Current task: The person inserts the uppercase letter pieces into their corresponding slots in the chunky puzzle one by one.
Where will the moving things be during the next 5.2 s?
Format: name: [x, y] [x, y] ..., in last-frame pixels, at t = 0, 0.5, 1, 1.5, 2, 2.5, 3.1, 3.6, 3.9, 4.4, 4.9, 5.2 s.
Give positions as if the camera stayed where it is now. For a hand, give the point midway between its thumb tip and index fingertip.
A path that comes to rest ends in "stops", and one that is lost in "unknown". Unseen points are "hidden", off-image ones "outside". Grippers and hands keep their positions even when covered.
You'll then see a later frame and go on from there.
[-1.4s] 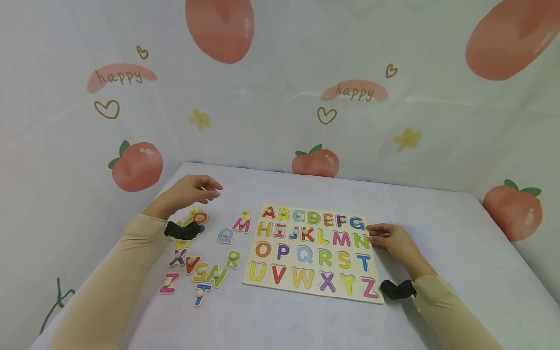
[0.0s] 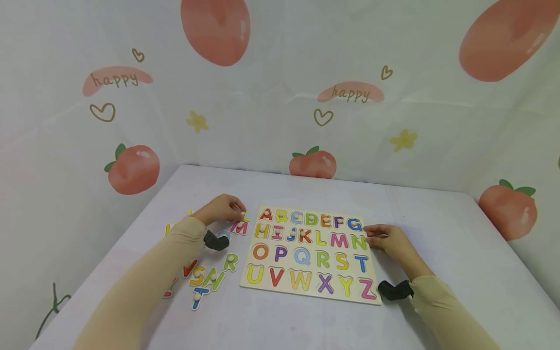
yellow letter L piece: [243, 216] [246, 212] [295, 216] [320, 240] stops
left hand: [240, 216] [242, 210] [291, 216] [317, 236] [316, 240] [317, 242] [306, 225] [242, 212] [224, 219] [236, 227] [237, 229] [238, 224]

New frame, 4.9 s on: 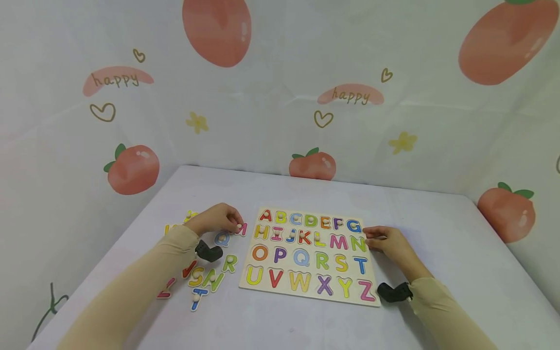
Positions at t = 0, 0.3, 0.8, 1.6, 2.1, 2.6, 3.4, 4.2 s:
pink letter M piece: [239, 229] [240, 224] [279, 214] [339, 239] stops
left hand: [236, 230] [238, 225] [277, 214] [337, 240] [339, 244] [338, 245] [314, 213] [215, 242]

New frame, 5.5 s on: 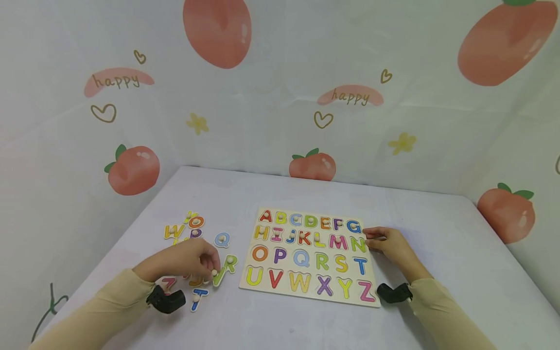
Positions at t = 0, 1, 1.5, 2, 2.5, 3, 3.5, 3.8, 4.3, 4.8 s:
green letter N piece: [214, 276] [344, 236] [358, 241] stops
left hand: [211, 278] [342, 239] [355, 243] [356, 245] [357, 235] [288, 214] [205, 227] [183, 232] [188, 221] [193, 224]

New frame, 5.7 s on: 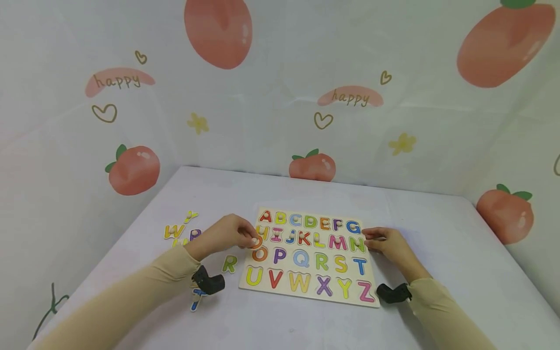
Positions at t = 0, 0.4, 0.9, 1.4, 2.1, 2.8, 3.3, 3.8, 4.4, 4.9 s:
orange letter O piece: [255, 241] [259, 253] stops
purple letter P piece: [194, 234] [194, 234] [194, 234] [194, 234] [194, 234] [196, 234] [223, 223] [275, 245] [280, 255] [279, 255]
left hand: [252, 243] [256, 255] [257, 256] [228, 219] [188, 230] [192, 237] [220, 225] [272, 249] [277, 257] [269, 245]

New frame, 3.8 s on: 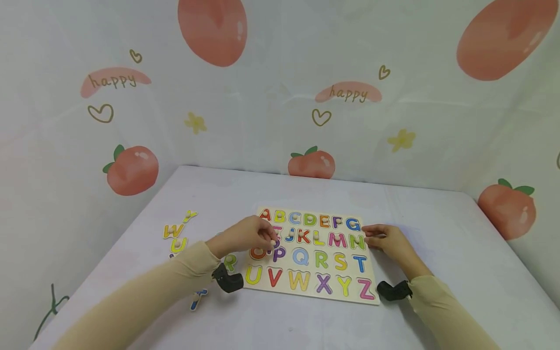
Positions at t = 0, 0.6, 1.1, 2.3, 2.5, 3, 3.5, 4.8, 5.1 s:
light blue letter Q piece: [220, 239] [220, 239] hidden [222, 240] [222, 240] [246, 233] [292, 247] [300, 257] [300, 257]
left hand: [271, 247] [276, 256] [268, 243] [218, 241] [218, 241] [241, 235] [287, 249] [297, 255] [280, 240]

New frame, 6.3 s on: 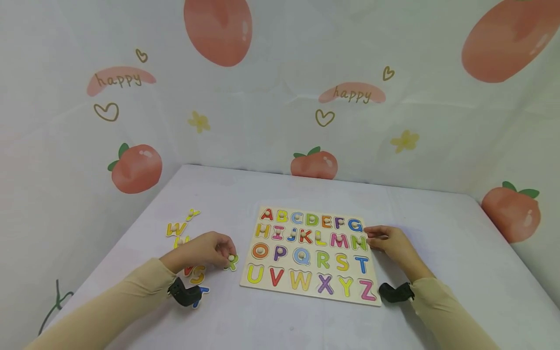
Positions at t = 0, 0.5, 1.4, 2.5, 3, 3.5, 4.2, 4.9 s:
green letter R piece: [232, 262] [240, 249] [321, 257] stops
left hand: [228, 264] [237, 249] [319, 257] [316, 248] [256, 219] [204, 253] [194, 277] [194, 279]

